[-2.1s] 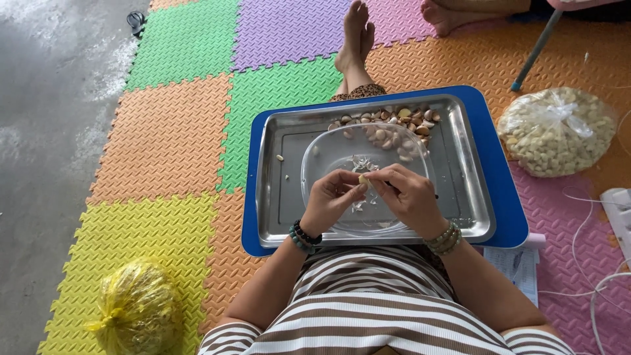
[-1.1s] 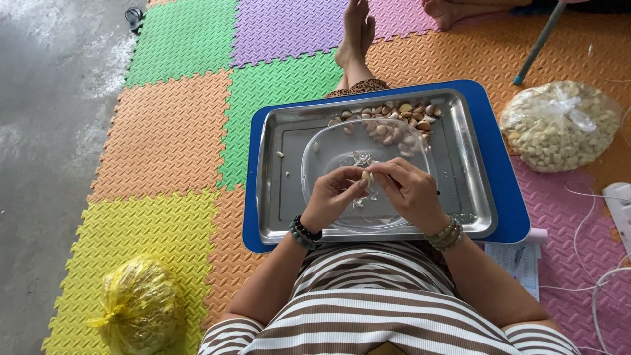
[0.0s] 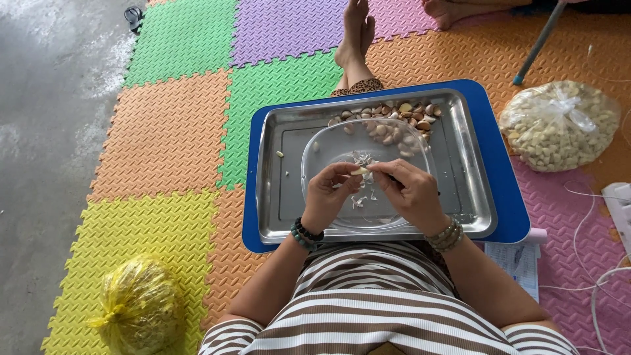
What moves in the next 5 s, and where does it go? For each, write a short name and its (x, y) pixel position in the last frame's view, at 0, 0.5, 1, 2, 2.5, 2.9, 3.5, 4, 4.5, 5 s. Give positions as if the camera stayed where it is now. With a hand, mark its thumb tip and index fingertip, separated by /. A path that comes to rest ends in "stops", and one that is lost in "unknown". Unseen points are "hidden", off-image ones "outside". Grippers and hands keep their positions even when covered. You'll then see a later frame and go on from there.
plump garlic clove: (360, 172) (360, 173) (362, 173) (361, 174) (361, 173) (363, 210) hidden hidden (364, 166) (362, 171)
left hand: (361, 177)/(357, 167) (364, 180)/(359, 170) (363, 180)/(359, 170) (363, 181)/(359, 169) (362, 181)/(358, 170) (359, 177)/(356, 172) (363, 219)/(367, 212) (370, 192)/(374, 188) (365, 175)/(364, 162) (364, 178)/(363, 165)
right hand: (374, 171)/(370, 168) (372, 173)/(368, 168) (373, 172)/(368, 169) (373, 171)/(369, 167) (372, 175)/(368, 168) (382, 169)/(382, 160) (387, 167)/(383, 163) (385, 165)/(386, 160) (382, 168)/(380, 158) (376, 172)/(372, 168)

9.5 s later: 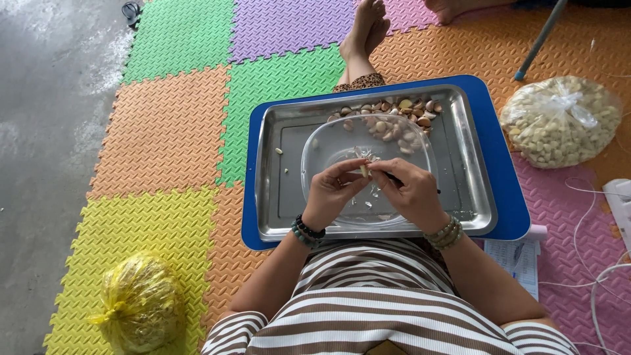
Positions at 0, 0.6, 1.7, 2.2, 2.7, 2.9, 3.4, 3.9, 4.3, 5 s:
plump garlic clove: (364, 171) (363, 172) (364, 171) (362, 171) (361, 170) (361, 170) (357, 169) (357, 169) (355, 172) (324, 143)
small black-handled knife: (393, 178) (393, 179) (394, 177) (394, 178) (394, 178) (394, 178) (398, 181) (392, 176) (388, 177) (460, 134)
left hand: (369, 183)/(365, 159) (368, 181)/(366, 161) (369, 180)/(365, 160) (367, 183)/(362, 164) (366, 182)/(361, 163) (366, 182)/(360, 163) (364, 178)/(356, 161) (366, 175)/(358, 160) (361, 174)/(359, 163) (318, 146)/(322, 133)
right hand: (370, 171)/(368, 167) (369, 173)/(368, 166) (375, 169)/(370, 166) (373, 171)/(369, 167) (374, 171)/(370, 166) (374, 171)/(370, 167) (379, 167)/(371, 160) (373, 171)/(370, 166) (370, 175)/(371, 166) (445, 129)/(450, 126)

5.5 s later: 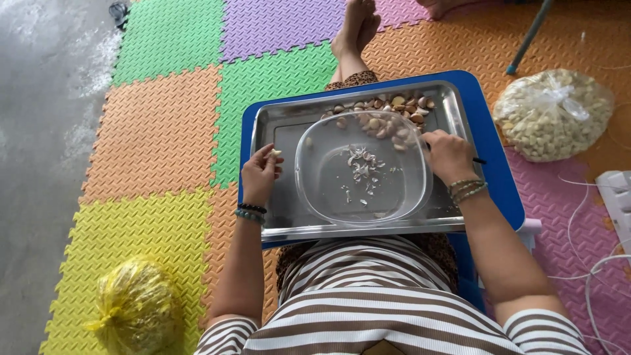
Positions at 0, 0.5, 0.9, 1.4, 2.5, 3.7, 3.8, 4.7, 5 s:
slender garlic clove: hidden (416, 119) (363, 173) (357, 173) (355, 174) (353, 172) (353, 173) (351, 178) (349, 179)
small black-handled knife: (454, 152) (443, 128) (386, 172) (390, 182) (397, 183) (390, 184) (390, 184) (383, 181) (382, 183)
left hand: (273, 155)/(273, 145) (287, 141)/(293, 140) (359, 178)/(363, 164) (359, 180)/(355, 166) (356, 182)/(350, 170) (356, 178)/(349, 167) (356, 179)/(351, 168) (357, 185)/(349, 177) (355, 186)/(348, 176)
right hand: (423, 149)/(422, 143) (418, 127)/(427, 121) (364, 176)/(359, 163) (366, 179)/(363, 170) (370, 172)/(367, 166) (368, 176)/(364, 171) (368, 176)/(363, 171) (366, 178)/(365, 170) (363, 182)/(363, 173)

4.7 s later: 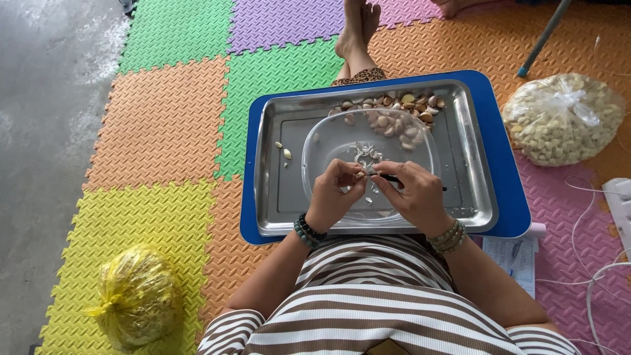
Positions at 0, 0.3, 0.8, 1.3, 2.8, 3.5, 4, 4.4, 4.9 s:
small black-handled knife: (392, 178) (391, 180) (393, 178) (396, 182) (408, 181) hidden hidden (393, 179) (395, 182)
left hand: (365, 182)/(358, 173) (363, 182)/(356, 172) (364, 172)/(356, 166) (368, 179)/(364, 171) (362, 175)/(358, 160) (361, 171)/(361, 157) (357, 172)/(356, 157) (362, 175)/(357, 161) (368, 179)/(363, 165)
right hand: (375, 175)/(375, 167) (373, 178)/(373, 169) (375, 176)/(375, 169) (373, 178)/(369, 173) (381, 167)/(377, 160) (520, 279)/(461, 215) (394, 207)/(390, 191) (375, 171)/(372, 163) (373, 174)/(369, 169)

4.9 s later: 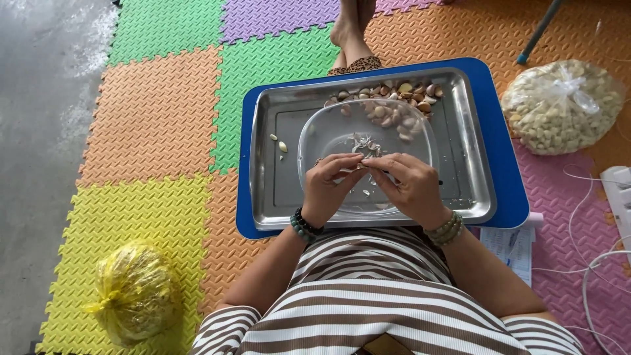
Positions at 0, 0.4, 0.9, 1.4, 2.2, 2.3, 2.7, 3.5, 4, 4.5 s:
small black-handled knife: (392, 175) (396, 174) (403, 171) (396, 177) (410, 174) (410, 174) (396, 171) (400, 177) (404, 174) (406, 174)
right hand: (370, 166)/(366, 162) (373, 165)/(366, 160) (385, 161)/(378, 156) (373, 167)/(367, 162) (380, 158)/(375, 153) (382, 157)/(376, 150) (376, 166)/(373, 152) (375, 167)/(371, 161) (382, 162)/(377, 157) (382, 163)/(377, 158)

